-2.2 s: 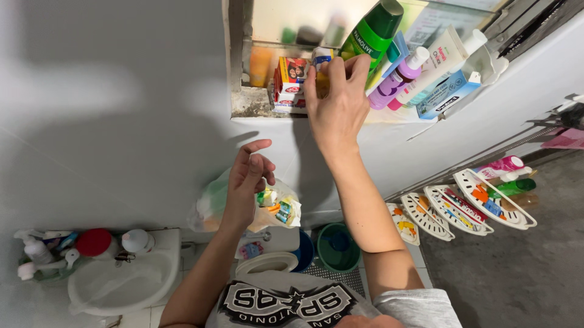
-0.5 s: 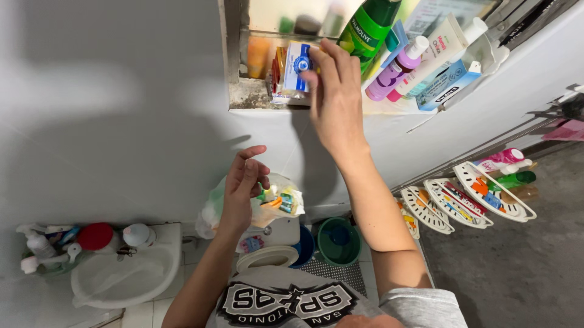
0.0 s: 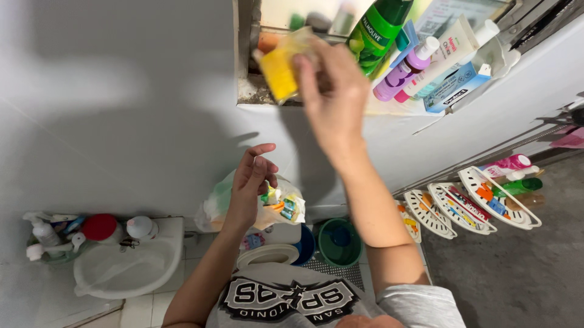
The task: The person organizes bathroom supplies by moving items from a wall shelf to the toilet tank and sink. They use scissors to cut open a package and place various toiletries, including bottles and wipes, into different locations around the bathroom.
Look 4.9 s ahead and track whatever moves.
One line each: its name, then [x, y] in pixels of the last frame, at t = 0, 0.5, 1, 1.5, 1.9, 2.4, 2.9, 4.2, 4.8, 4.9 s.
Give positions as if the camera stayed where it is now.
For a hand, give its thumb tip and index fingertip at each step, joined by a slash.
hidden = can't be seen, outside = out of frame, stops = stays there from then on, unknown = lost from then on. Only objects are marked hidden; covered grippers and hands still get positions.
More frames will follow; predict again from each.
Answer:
yellow soap in clear wrapper with blue-white label: [283, 70] [265, 85] [268, 90] [268, 90] [268, 90] [268, 90] [268, 90] hidden hidden hidden
translucent plastic bag of toiletries: [254, 203] [240, 207] [250, 199] [258, 229] [277, 230] [280, 211] [246, 218] [295, 218] [354, 305] [347, 309]
green pack of pads: [219, 196] [219, 196] [241, 182] [261, 170] [270, 214] [277, 195] [258, 195] [332, 206] [375, 309] [365, 315]
orange packet: [276, 207] [276, 207] [263, 187] [269, 228] [284, 229] [293, 203] [277, 206] [333, 217] outside outside
long pale yellow pack of pads: [294, 209] [294, 209] [276, 175] [292, 225] [314, 218] [318, 191] [298, 195] [365, 210] [417, 305] [408, 311]
left hand: [260, 158]/[273, 149] [246, 163]/[259, 154] [240, 177]/[253, 167] [258, 208]/[269, 196] [268, 211]/[253, 190] [254, 207]/[231, 187] [251, 208]/[233, 188] [345, 268]/[311, 197] [376, 325]/[347, 269] [355, 316]/[331, 277]
right hand: [305, 61]/[307, 44] [281, 77]/[281, 61] [316, 139]/[312, 131] [287, 237]/[290, 229] [320, 224]/[316, 222] [318, 216]/[322, 205] [313, 184]/[331, 178] [334, 221]/[325, 219] [364, 273]/[357, 272] [361, 275]/[355, 275]

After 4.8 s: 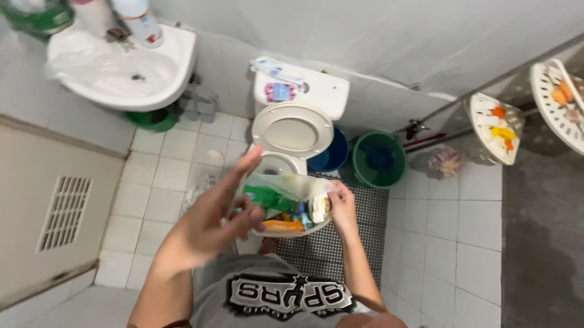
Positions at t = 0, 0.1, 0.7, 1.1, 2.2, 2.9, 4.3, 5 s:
translucent plastic bag of toiletries: [287, 204] [283, 207] [157, 139] [103, 112] [57, 119] [42, 124] [74, 114] [58, 106]
empty clear plastic bag: [105, 69] [105, 69] [105, 69] [105, 69] [123, 82] [106, 81] [124, 81] [112, 74]
green pack of pads: [268, 198] [268, 202] [126, 141] [85, 112] [55, 113] hidden hidden hidden
orange packet: [283, 225] [283, 227] [158, 158] [102, 133] hidden hidden hidden [96, 110]
long pale yellow pack of pads: [318, 208] [316, 212] [204, 146] [140, 117] hidden hidden hidden hidden
left hand: [258, 211]/[255, 150] [250, 201]/[249, 160] [66, 138]/[69, 122] outside [89, 85]/[74, 87] [64, 100]/[59, 100] [99, 100]/[88, 98] [81, 92]/[69, 92]
right hand: [329, 188]/[322, 185] [326, 190]/[320, 188] [248, 131]/[242, 133] [201, 119]/[197, 116] [155, 68]/[152, 64] [171, 89]/[171, 81] [188, 82]/[191, 61] [156, 84]/[152, 79]

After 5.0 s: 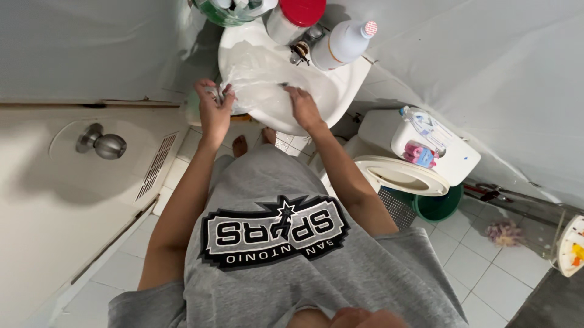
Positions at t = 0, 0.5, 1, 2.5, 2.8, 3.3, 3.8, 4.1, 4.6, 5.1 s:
translucent plastic bag of toiletries: [205, 102] [205, 94] [202, 105] [257, 146] [266, 146] [268, 147] [269, 143] [268, 144] [266, 148] [260, 148]
empty clear plastic bag: [266, 84] [277, 86] [270, 86] [281, 94] stops
green pack of pads: hidden [207, 94] [203, 101] [323, 136] [366, 99] [355, 97] [339, 94] [341, 95] [325, 149] [309, 173]
orange packet: [239, 118] hidden hidden [256, 161] [274, 156] [274, 156] [275, 153] [275, 154] [284, 161] hidden
small yellow and blue pack: hidden hidden hidden [270, 153] [284, 147] [282, 147] [283, 145] [283, 145] [288, 153] hidden
long pale yellow pack of pads: hidden hidden hidden [288, 153] [301, 154] [300, 155] [302, 150] [302, 151] hidden hidden
left hand: [232, 94]/[220, 90] [250, 108]/[245, 74] [253, 107]/[243, 80] [247, 144]/[252, 139] [260, 144]/[262, 138] [261, 144]/[262, 138] [261, 144]/[261, 139] [263, 146]/[262, 141] [281, 153]/[280, 141] [288, 160]/[284, 160]
right hand: [292, 97]/[289, 90] [292, 108]/[281, 103] [289, 104]/[278, 83] [351, 136]/[355, 130] [388, 107]/[393, 105] [383, 98]/[376, 90] [336, 64]/[357, 72] [338, 74]/[356, 72] [337, 143]/[343, 132] [315, 181]/[322, 162]

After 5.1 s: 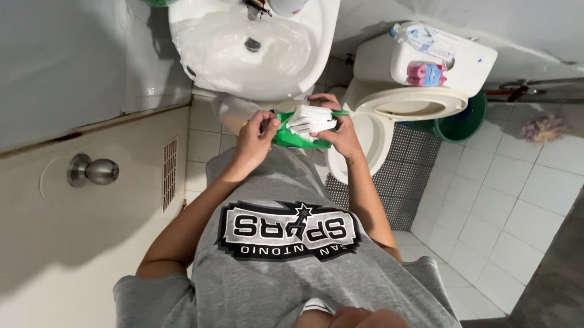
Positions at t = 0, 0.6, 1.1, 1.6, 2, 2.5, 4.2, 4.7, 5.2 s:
translucent plastic bag of toiletries: [245, 117] [237, 124] [235, 129] [260, 126] [253, 125] [252, 125] [238, 121] stops
green pack of pads: [303, 128] [306, 137] [298, 135] [349, 75] [333, 1] stops
orange packet: hidden hidden hidden [269, 137] [265, 131] [260, 132] outside hidden hidden
small yellow and blue pack: hidden hidden hidden [277, 128] [268, 121] [263, 119] [244, 121] [249, 119] [243, 125]
long pale yellow pack of pads: hidden hidden hidden [296, 131] [287, 120] [286, 118] [272, 120] [274, 120] hidden
left hand: [277, 121]/[275, 122] [272, 122]/[276, 125] [265, 123]/[269, 123] [267, 129]/[266, 121] [260, 131]/[255, 121] [250, 136]/[239, 111] [231, 133]/[213, 95] [237, 139]/[220, 92] [234, 149]/[213, 94]
right hand: [310, 135]/[313, 112] [314, 149]/[315, 119] [309, 144]/[294, 115] [363, 78]/[354, 67] [341, 22]/[353, 17] [320, 105]/[317, 103] outside outside [253, 127]/[246, 115]

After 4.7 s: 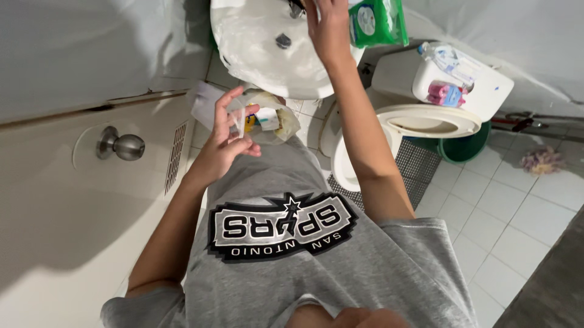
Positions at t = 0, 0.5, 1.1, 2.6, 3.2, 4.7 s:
translucent plastic bag of toiletries: [251, 116] [253, 119] [255, 119] [213, 102] [233, 104] [247, 110]
small yellow and blue pack: [262, 119] [270, 122] [258, 128] [277, 127] [282, 113] [291, 46]
left hand: [248, 138]/[237, 90] [244, 148]/[231, 91] [244, 147]/[237, 93] [265, 134]/[257, 123] [272, 127]/[264, 120] [248, 121]/[247, 102]
right hand: [309, 1]/outside [259, 127]/[254, 114] [255, 109]/[257, 102] [267, 147]/[282, 90] [279, 111]/[299, 88] [313, 61]/[303, 48]

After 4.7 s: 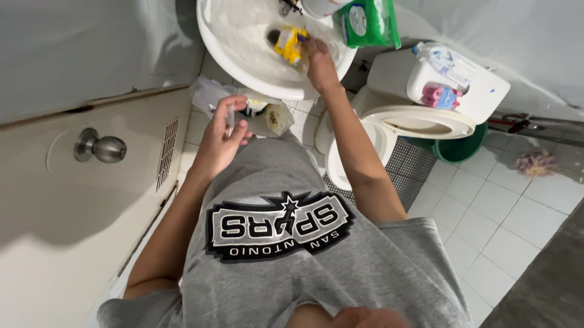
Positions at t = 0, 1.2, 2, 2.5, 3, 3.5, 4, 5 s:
translucent plastic bag of toiletries: [245, 109] [247, 116] [253, 115] [268, 117] [289, 121] [286, 122] [233, 105] [240, 104]
long pale yellow pack of pads: [276, 118] [269, 118] [280, 110] [293, 120] [306, 115] [314, 119] [321, 122] [318, 109]
left hand: [245, 121]/[245, 101] [250, 132]/[243, 96] [250, 131]/[244, 93] [261, 131]/[255, 96] [270, 131]/[268, 96] [276, 135]/[278, 102] [277, 134]/[266, 101] [254, 116]/[256, 105]
right hand: [313, 57]/[303, 43] [280, 121]/[276, 110] [275, 126]/[264, 118] [301, 123]/[302, 114] [311, 129]/[312, 125] [326, 129]/[333, 125] [362, 118]/[368, 120] [354, 113]/[361, 97]

